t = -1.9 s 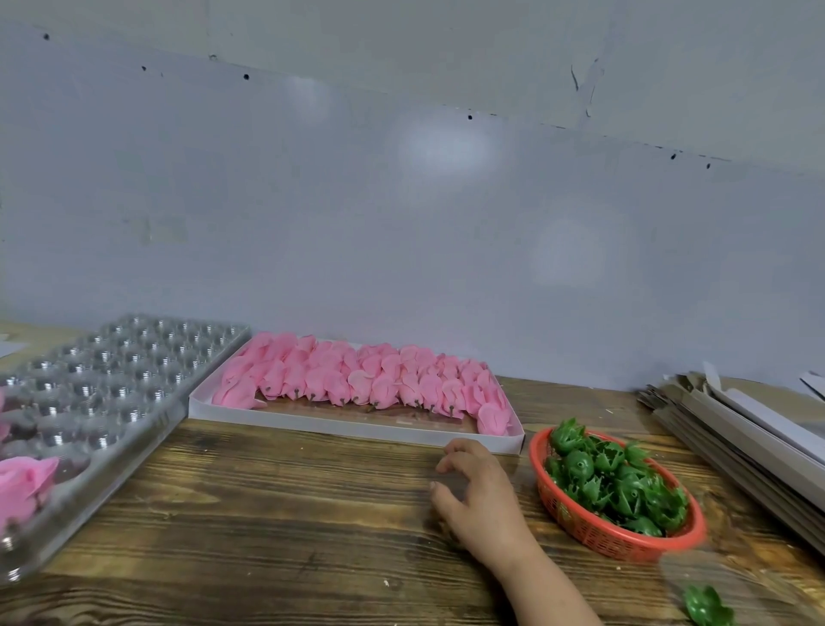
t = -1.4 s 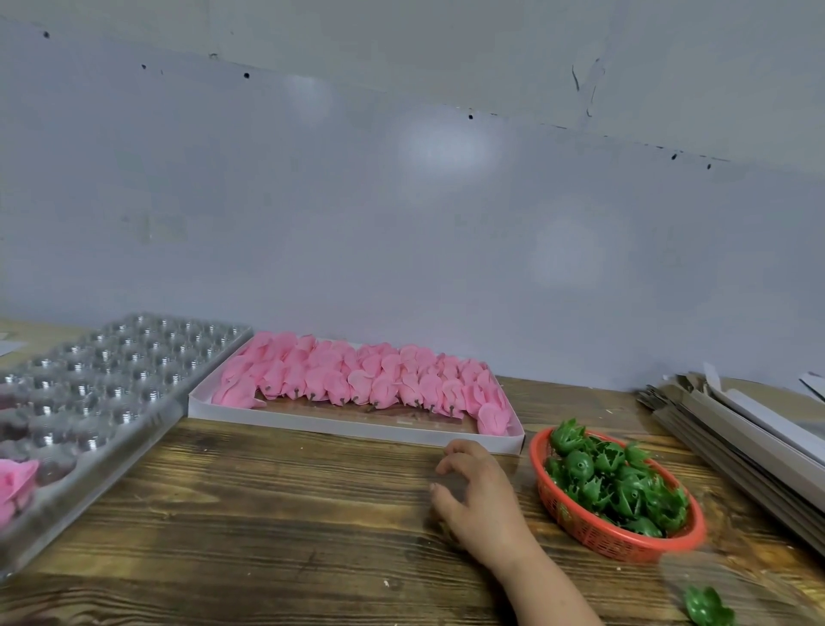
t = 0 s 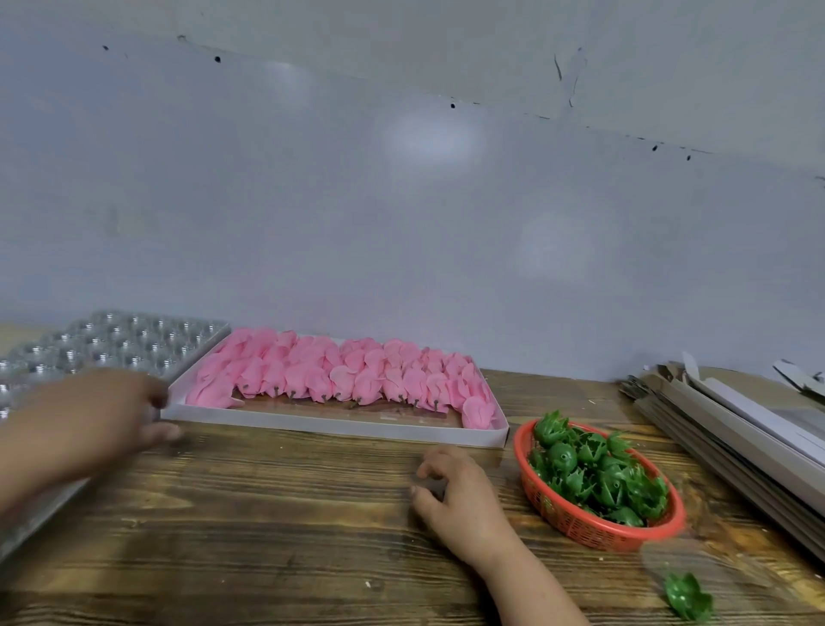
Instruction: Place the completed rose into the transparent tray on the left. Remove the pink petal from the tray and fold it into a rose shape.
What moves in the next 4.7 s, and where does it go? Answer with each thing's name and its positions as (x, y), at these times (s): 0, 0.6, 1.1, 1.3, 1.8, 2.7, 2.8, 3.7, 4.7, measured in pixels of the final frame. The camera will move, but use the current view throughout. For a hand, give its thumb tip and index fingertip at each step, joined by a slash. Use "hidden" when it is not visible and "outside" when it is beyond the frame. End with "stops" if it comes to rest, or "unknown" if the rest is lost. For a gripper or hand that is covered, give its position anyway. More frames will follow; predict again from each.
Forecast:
pink fabric rose: (477, 413) (477, 413) (477, 413) (473, 409) (466, 402) (450, 410) (438, 427) (410, 467) (407, 473)
left hand: (183, 423)/(162, 409) (411, 466)/(411, 488) (420, 476)/(411, 501) (421, 477)/(410, 502) (421, 476)/(410, 501) (420, 473)/(415, 496) (420, 466)/(421, 466) (404, 465)/(412, 456) (403, 461)/(410, 454)
right hand: (410, 487)/(417, 484) (417, 491)/(418, 491) (445, 445)/(443, 452) (464, 405)/(462, 410) (458, 419)/(471, 408) (450, 400)/(459, 405) (442, 424)/(441, 417) (430, 463)/(436, 460) (416, 481)/(412, 464)

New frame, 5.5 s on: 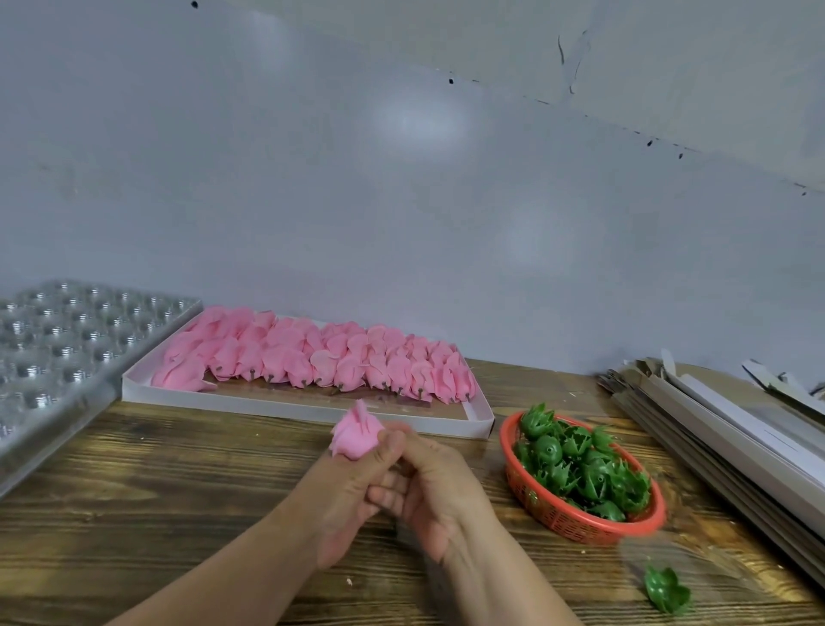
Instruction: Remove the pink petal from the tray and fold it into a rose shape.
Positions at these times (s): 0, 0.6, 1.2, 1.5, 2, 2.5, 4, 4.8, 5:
pink fabric rose: (357, 432) (335, 422) (349, 424) (347, 424) (351, 423) (357, 433) (346, 426) (356, 423) (358, 431)
left hand: (402, 441)/(415, 434) (378, 417)/(402, 425) (388, 423)/(408, 427) (388, 429)/(402, 426) (392, 421)/(412, 431) (370, 395)/(411, 430) (384, 415)/(408, 426) (411, 429)/(422, 433) (405, 444)/(428, 435)
right hand: (367, 438)/(367, 438) (348, 465)/(353, 441) (342, 469)/(345, 456) (349, 467)/(355, 471) (352, 468)/(359, 481) (346, 470)/(358, 465) (349, 466)/(356, 465) (348, 471)/(354, 480) (349, 469)/(345, 477)

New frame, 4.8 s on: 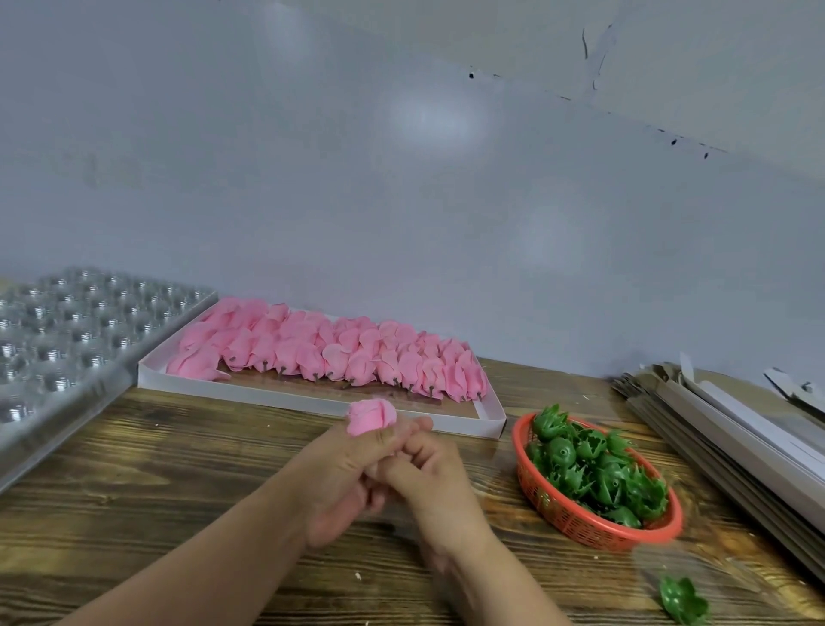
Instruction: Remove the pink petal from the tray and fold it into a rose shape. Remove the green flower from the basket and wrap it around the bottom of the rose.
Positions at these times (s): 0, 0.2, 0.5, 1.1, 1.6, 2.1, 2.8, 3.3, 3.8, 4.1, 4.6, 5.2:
pink fabric rose: (371, 417) (373, 425) (375, 436) (384, 457) (389, 465) (387, 465) (386, 463) (386, 464) (390, 457) (394, 454) (373, 450) (349, 441)
green plastic calyx: hidden hidden hidden hidden hidden hidden (567, 453) (565, 454) (516, 406) (443, 447) (411, 434) (426, 416)
left hand: (427, 424)/(437, 429) (422, 439)/(442, 432) (408, 412)/(444, 441) (412, 425)/(416, 469) (422, 434)/(421, 478) (419, 434)/(418, 479) (419, 431)/(417, 476) (420, 433)/(419, 476) (415, 419)/(427, 465) (427, 426)/(451, 425) (397, 410)/(418, 429) (348, 396)/(380, 424)
right hand: (362, 464)/(367, 473) (364, 462)/(359, 470) (373, 466)/(351, 466) (562, 473)/(568, 476) (563, 471)/(548, 469) (573, 468)/(554, 473) (578, 439)/(573, 446) (587, 444)/(564, 441) (529, 420)/(532, 424) (465, 447)/(463, 456) (418, 454)/(420, 412) (417, 431)/(425, 415)

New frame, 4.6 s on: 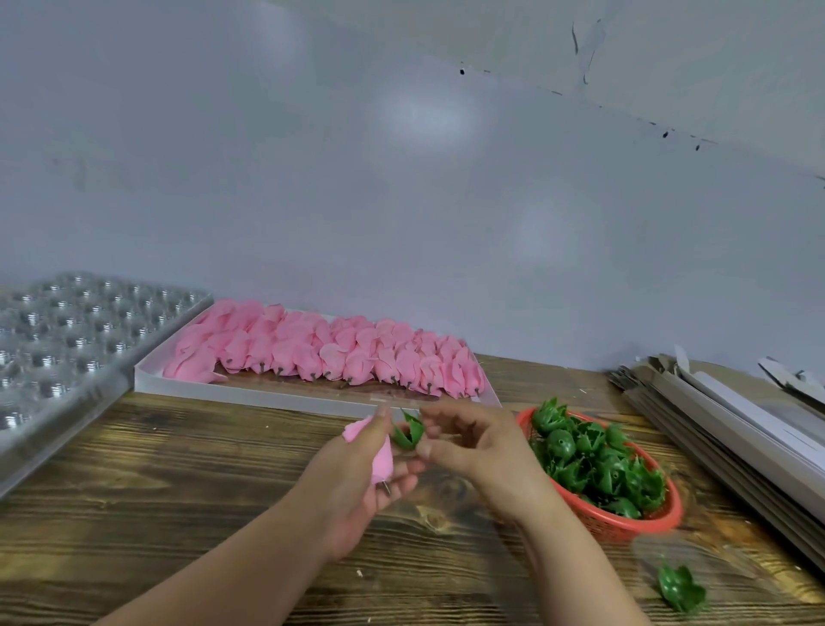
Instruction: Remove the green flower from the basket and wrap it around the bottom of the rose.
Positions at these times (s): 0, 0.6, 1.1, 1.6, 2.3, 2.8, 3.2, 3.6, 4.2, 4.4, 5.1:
pink fabric rose: (371, 449) (347, 441) (346, 418) (339, 411) (359, 418) (364, 425) (362, 425) (360, 426) (373, 408) (352, 418) (351, 413)
green plastic calyx: (409, 432) (423, 414) (378, 440) (381, 445) (386, 431) (378, 440) (372, 438) (370, 439) (400, 423) (396, 427) (381, 444)
left hand: (394, 409)/(415, 427) (345, 396)/(378, 423) (328, 373)/(364, 400) (324, 367)/(359, 390) (353, 379)/(395, 410) (355, 387)/(399, 403) (346, 386)/(393, 396) (350, 388)/(401, 400) (396, 395)/(438, 422) (395, 413)/(420, 409) (402, 399)/(424, 414)
right hand: (416, 451)/(417, 410) (414, 429)/(422, 412) (377, 456)/(378, 441) (380, 468)/(384, 440) (375, 453)/(381, 424) (377, 454)/(382, 430) (362, 456)/(370, 428) (368, 442)/(373, 423) (377, 428)/(380, 416) (364, 439)/(360, 436) (362, 452)/(362, 440)

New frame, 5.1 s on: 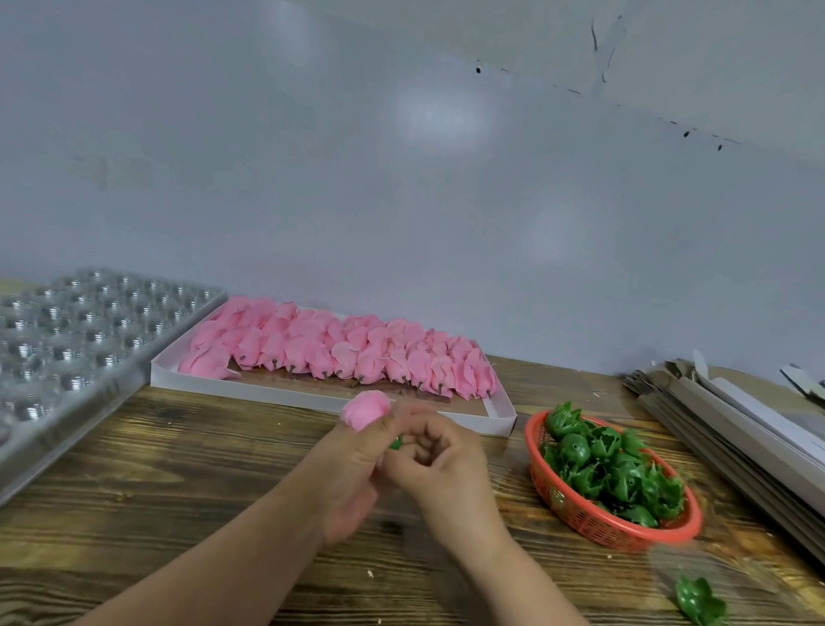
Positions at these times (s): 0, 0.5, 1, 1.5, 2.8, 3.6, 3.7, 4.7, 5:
pink fabric rose: (366, 412) (370, 407) (375, 405) (391, 418) (416, 455) (427, 480) (427, 483) (415, 447) (406, 443)
left hand: (418, 399)/(439, 415) (424, 411)/(435, 425) (415, 404)/(437, 417) (440, 459)/(461, 439) (454, 476)/(433, 478) (469, 503)/(469, 503) (467, 505)/(463, 507) (442, 485)/(441, 475) (444, 478)/(434, 475)
right hand: (376, 452)/(376, 440) (371, 456)/(381, 458) (379, 456)/(368, 449) (386, 471)/(370, 454) (430, 440)/(422, 431) (413, 452)/(417, 463) (411, 456)/(419, 466) (392, 463)/(381, 461) (404, 459)/(410, 439)

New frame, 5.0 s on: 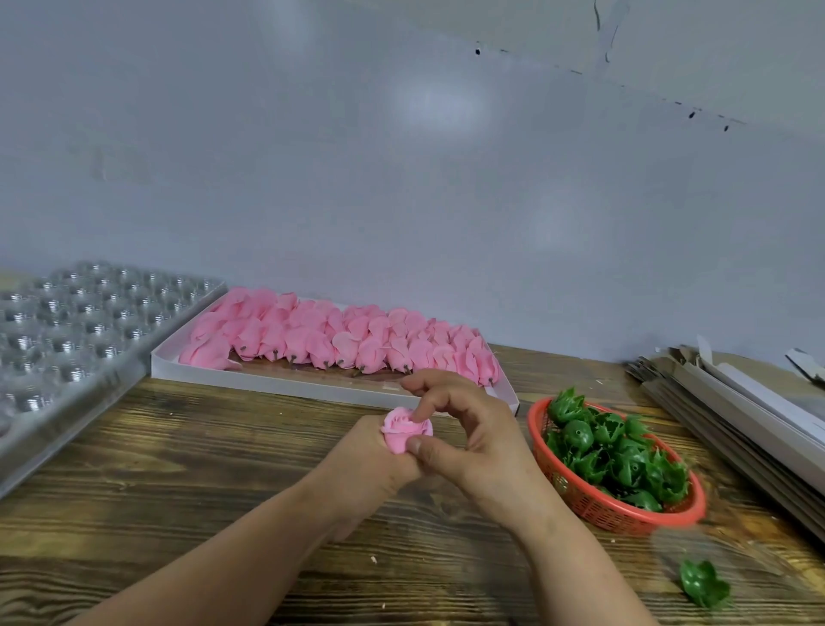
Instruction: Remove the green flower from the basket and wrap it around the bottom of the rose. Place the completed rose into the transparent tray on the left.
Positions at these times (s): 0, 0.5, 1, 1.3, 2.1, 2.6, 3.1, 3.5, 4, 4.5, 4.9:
pink fabric rose: (406, 430) (406, 433) (406, 435) (405, 433) (408, 436) (410, 437) (359, 401) (365, 400) (368, 402) (392, 395) (392, 415)
green plastic calyx: hidden hidden hidden hidden hidden hidden (384, 433) (397, 430) (380, 450) (410, 425) (410, 440)
left hand: (445, 465)/(435, 462) (459, 468)/(451, 469) (446, 456)/(440, 443) (441, 455)/(437, 448) (446, 455)/(439, 447) (448, 452)/(443, 447) (382, 374)/(415, 391) (405, 390)/(431, 397) (412, 387)/(434, 406) (415, 396)/(436, 401) (411, 425)/(416, 438)
right hand: (404, 446)/(410, 426) (420, 450)/(419, 453) (413, 420)/(419, 439) (417, 417)/(412, 437) (421, 429)/(417, 430) (424, 425)/(419, 410) (373, 453)/(387, 422) (374, 447)/(379, 424) (373, 445)/(368, 436) (390, 435)/(392, 433) (394, 449)/(394, 442)

